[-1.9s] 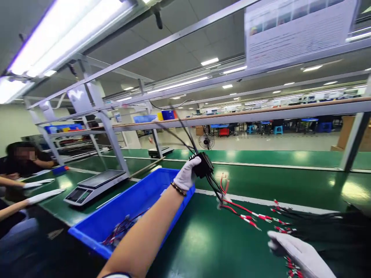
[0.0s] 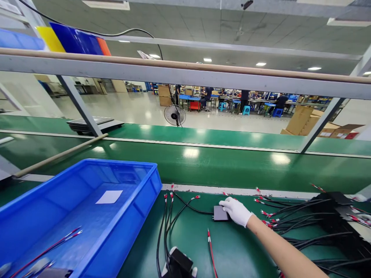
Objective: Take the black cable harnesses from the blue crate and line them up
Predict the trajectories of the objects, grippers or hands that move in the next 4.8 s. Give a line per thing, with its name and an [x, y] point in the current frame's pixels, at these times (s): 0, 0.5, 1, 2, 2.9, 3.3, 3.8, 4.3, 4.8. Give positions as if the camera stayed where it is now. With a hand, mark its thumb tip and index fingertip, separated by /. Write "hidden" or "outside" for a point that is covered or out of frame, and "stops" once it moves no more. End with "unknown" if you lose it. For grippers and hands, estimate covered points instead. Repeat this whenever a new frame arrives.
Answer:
black cable harness: hidden hidden [198, 249] [215, 236] [222, 207] stops
black cable harness: hidden hidden hidden hidden hidden [202, 252] [209, 238] [221, 227] [220, 235]
right hand: [226, 207]/[220, 204] [221, 222]/[214, 210] [202, 249]/[198, 239] [226, 238]/[216, 226] [209, 227]/[210, 214] [201, 256]/[199, 244] [211, 233]/[208, 226] [222, 214]/[223, 235] [223, 220]/[213, 240]

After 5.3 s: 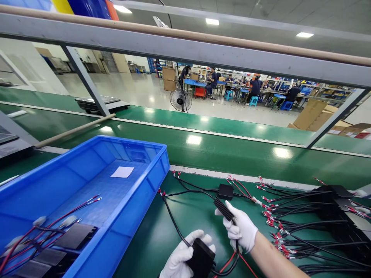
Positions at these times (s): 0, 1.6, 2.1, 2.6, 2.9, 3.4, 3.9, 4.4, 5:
black cable harness: [224, 210] [236, 215] [273, 218] [323, 221] [280, 230] [233, 248] [232, 254] [233, 255] [238, 251]
black cable harness: [201, 257] [213, 250] [204, 242] [204, 238] [207, 232] stops
left hand: [191, 252]/[199, 233] [207, 242]/[209, 228] [199, 233]/[206, 228] [195, 225]/[199, 233] [198, 254]/[201, 252] [227, 255]/[224, 232] [226, 261]/[227, 242] [227, 261]/[226, 244] [238, 264]/[235, 245]
right hand: [227, 202]/[217, 213] [236, 221]/[232, 212] unknown

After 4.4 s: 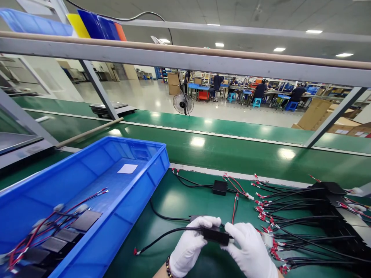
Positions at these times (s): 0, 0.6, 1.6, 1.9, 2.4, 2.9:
black cable harness: [215, 236] [222, 234] [226, 236] [226, 238] [234, 253] [231, 251]
left hand: [208, 240]/[210, 227] [219, 243]/[220, 229] [219, 231]/[230, 232] [221, 243]/[227, 230] [230, 259]/[229, 244] [230, 256]/[228, 244]
right hand: [227, 241]/[226, 227] [226, 239]/[228, 237] [258, 273]/[243, 264] [236, 257]/[235, 224] outside/[241, 247] [236, 267]/[238, 244]

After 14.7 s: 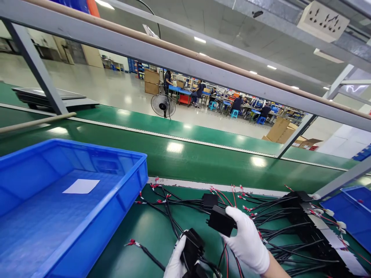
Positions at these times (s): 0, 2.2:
black cable harness: [221, 221] [210, 197]
right hand: [223, 228]/[226, 210] outside/[201, 248]

